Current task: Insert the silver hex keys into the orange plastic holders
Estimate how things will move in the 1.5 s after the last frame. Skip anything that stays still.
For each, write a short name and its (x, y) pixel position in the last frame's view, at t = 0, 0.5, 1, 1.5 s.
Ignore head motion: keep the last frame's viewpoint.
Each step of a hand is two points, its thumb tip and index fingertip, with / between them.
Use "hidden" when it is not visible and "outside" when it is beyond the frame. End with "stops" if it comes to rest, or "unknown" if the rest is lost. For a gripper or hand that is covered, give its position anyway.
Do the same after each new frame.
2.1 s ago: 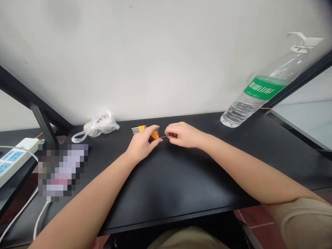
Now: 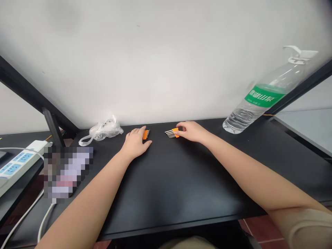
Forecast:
orange plastic hex key holder: (145, 135) (155, 144) (161, 142) (153, 141)
bunch of silver hex keys: (148, 133) (151, 146) (167, 142) (167, 138)
left hand: (150, 141)/(147, 128) (158, 151)/(161, 137) (163, 149)/(164, 138) (155, 147)/(156, 138)
right hand: (176, 132)/(178, 129) (164, 152)/(157, 142) (166, 146)/(165, 140) (171, 137)/(173, 133)

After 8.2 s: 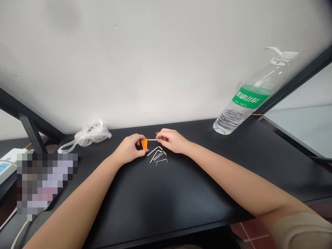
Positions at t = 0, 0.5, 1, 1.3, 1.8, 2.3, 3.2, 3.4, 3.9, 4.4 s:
large silver hex key: (154, 150) (154, 150) (154, 150) (154, 150) (154, 150) (154, 150) (149, 135) (149, 136) (149, 138) (149, 139)
right hand: (160, 141)/(158, 142) (161, 139)/(156, 140) (160, 137)/(156, 139) (161, 140)/(156, 143) (155, 140)/(151, 141) (154, 139)/(152, 137) (157, 137)/(154, 139) (157, 137)/(154, 139) (158, 137)/(154, 139) (153, 143)/(148, 141)

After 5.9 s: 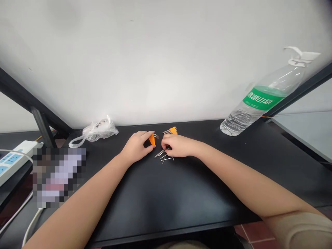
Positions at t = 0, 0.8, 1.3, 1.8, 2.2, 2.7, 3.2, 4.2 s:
medium silver hex key: (160, 153) (161, 133) (161, 134) (161, 135) (158, 140) hidden hidden hidden
right hand: (170, 152)/(168, 152) (165, 133)/(167, 132) (166, 134)/(169, 134) (169, 135)/(170, 136) (163, 142)/(162, 144) (168, 149)/(168, 152) (166, 154)/(162, 153) (178, 151)/(180, 151)

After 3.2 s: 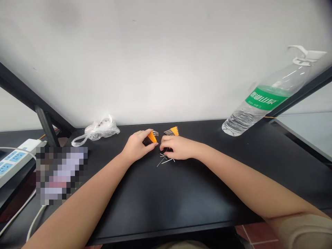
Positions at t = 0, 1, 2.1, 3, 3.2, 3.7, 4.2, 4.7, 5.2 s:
medium silver hex key: (163, 149) (170, 148) (160, 139) hidden hidden hidden hidden hidden hidden
small silver hex key: (168, 161) (168, 161) (168, 161) (165, 155) (163, 146) (160, 139) stops
left hand: (155, 143)/(154, 131) (156, 144)/(154, 132) (159, 148)/(158, 134) (157, 145)/(155, 132) (157, 145)/(155, 132) (158, 146)/(156, 133) stops
right hand: (167, 153)/(163, 153) (180, 150)/(181, 151) (168, 139)/(164, 144) (173, 155)/(174, 157) (171, 147)/(170, 149) (169, 140)/(168, 144) (168, 140)/(166, 144) (163, 141)/(161, 144) (163, 142)/(163, 145)

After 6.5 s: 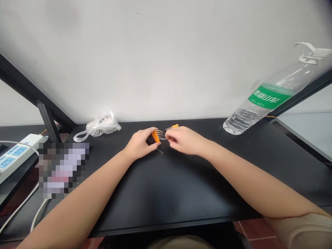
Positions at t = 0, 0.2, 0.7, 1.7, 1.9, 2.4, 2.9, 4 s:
tiny silver hex key: (161, 152) (161, 152) (161, 152) (161, 141) (161, 135) (160, 136) (160, 138) (160, 141)
left hand: (159, 143)/(159, 130) (159, 144)/(158, 131) (161, 145)/(160, 132) (155, 138)/(152, 125) (156, 139)/(153, 126) (156, 139)/(154, 127) (156, 141)/(155, 128) (159, 143)/(157, 129)
right hand: (173, 141)/(173, 143) (173, 141)/(173, 145) (164, 137)/(163, 133) (171, 144)/(170, 145) (169, 138)/(165, 140) (168, 139)/(162, 141) (168, 139)/(163, 142) (160, 138)/(165, 136)

